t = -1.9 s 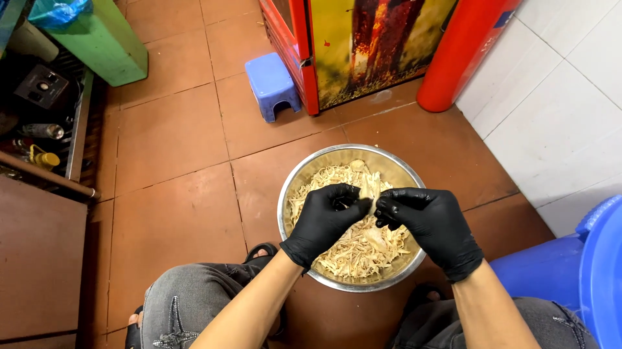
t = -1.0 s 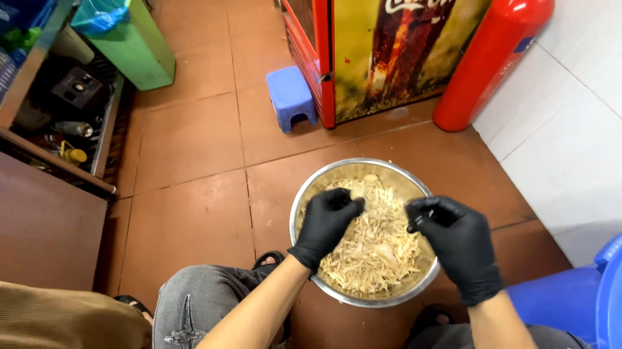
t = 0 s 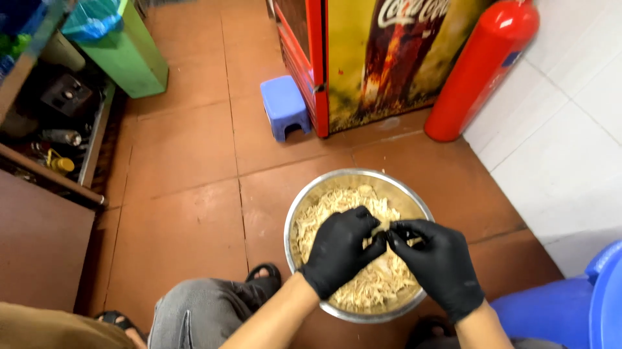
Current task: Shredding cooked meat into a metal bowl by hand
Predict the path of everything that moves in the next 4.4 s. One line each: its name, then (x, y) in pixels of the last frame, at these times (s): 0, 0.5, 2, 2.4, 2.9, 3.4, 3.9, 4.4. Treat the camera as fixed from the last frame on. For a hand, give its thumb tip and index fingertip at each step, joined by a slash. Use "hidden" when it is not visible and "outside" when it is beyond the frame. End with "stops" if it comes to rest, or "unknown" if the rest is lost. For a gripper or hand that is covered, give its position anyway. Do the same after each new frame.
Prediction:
piece of pale cooked meat: (381, 229) (366, 215) (382, 233) (380, 225) (391, 236) (385, 224) (378, 227) (384, 223)
left hand: (382, 234)/(374, 238) (369, 220)/(353, 228) (375, 232)/(372, 228) (377, 224)/(372, 222) (386, 244)/(386, 239) (380, 230)/(379, 225) stops
right hand: (393, 240)/(392, 225) (406, 229)/(404, 224) (389, 241)/(389, 236) (408, 228)/(406, 217) (402, 244)/(400, 244) (395, 232)/(396, 223) (411, 224)/(419, 215) (392, 236)/(394, 222)

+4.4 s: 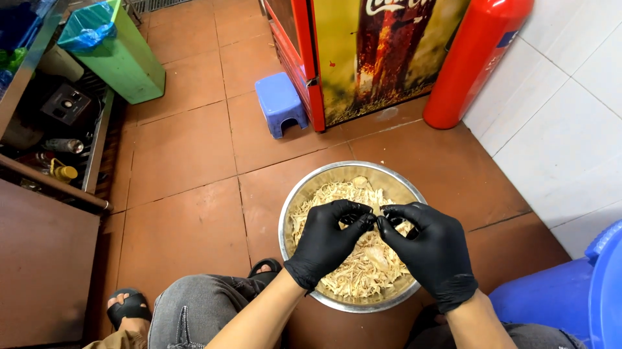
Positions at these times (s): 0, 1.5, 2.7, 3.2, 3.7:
left hand: (369, 218)/(371, 214) (373, 219)/(370, 215) (381, 226)/(375, 219) unknown

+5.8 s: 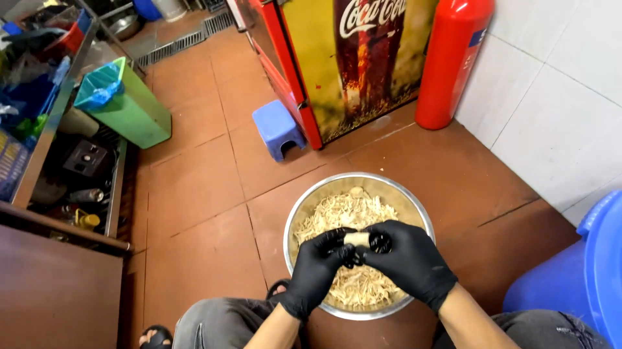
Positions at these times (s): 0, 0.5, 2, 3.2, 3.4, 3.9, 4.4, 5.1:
chunk of pale cooked meat: (357, 239) (357, 240) (343, 232) (351, 228) (352, 231) (332, 230) (331, 238) (332, 241)
left hand: (355, 246)/(355, 233) (344, 233)/(351, 231) (341, 236)/(346, 240) (352, 238)/(352, 230) (352, 237)/(351, 233) (346, 233)/(345, 224) (349, 233)/(347, 234) (346, 236)/(344, 232)
right hand: (361, 252)/(363, 242) (361, 232)/(359, 235) (385, 217)/(386, 208) (354, 240)/(362, 232) (359, 239)/(364, 228) (355, 228)/(360, 227) (353, 237)/(359, 228) (353, 245)/(354, 237)

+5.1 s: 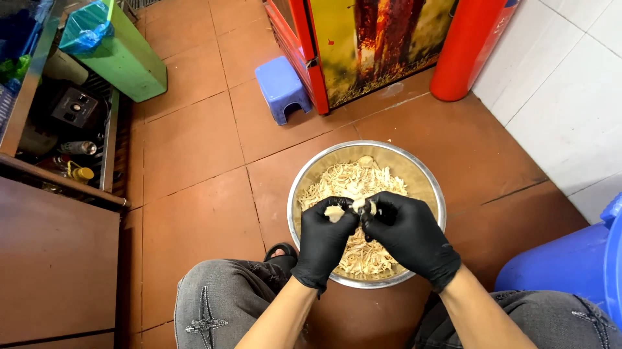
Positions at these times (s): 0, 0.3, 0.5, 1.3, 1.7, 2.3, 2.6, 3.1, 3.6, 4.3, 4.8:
chunk of pale cooked meat: (340, 210) (339, 210) (337, 212) (350, 212) (350, 211) (350, 215) (331, 209) (358, 220) (341, 206) (339, 202) (371, 198)
left hand: (355, 206)/(353, 202) (360, 205)/(357, 204) (357, 206)/(354, 201) (362, 212)/(361, 208) (365, 210)/(361, 204) (364, 213)/(362, 209) (353, 210)/(353, 205) (372, 222)/(369, 215) (364, 205)/(362, 204) (352, 188)/(355, 201) (379, 205)/(376, 194)
right hand: (362, 217)/(363, 208) (367, 205)/(372, 202) (379, 199)/(384, 191) (369, 209)/(375, 201) (372, 209)/(374, 199) (369, 213)/(371, 201) (393, 206)/(392, 193) (375, 211)/(377, 207) (383, 200)/(385, 197) (374, 208)/(381, 204) (379, 203)/(385, 197)

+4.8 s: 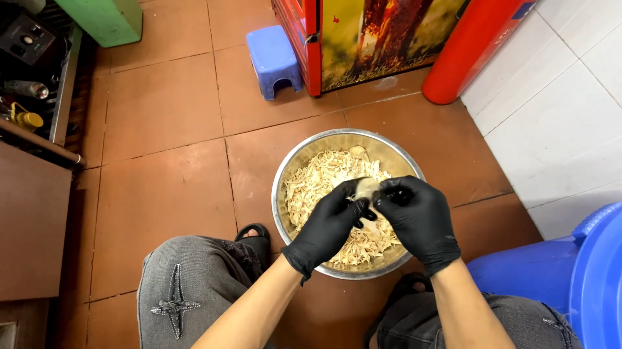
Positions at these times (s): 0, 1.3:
left hand: (374, 198)/(371, 186) (363, 197)/(352, 196)

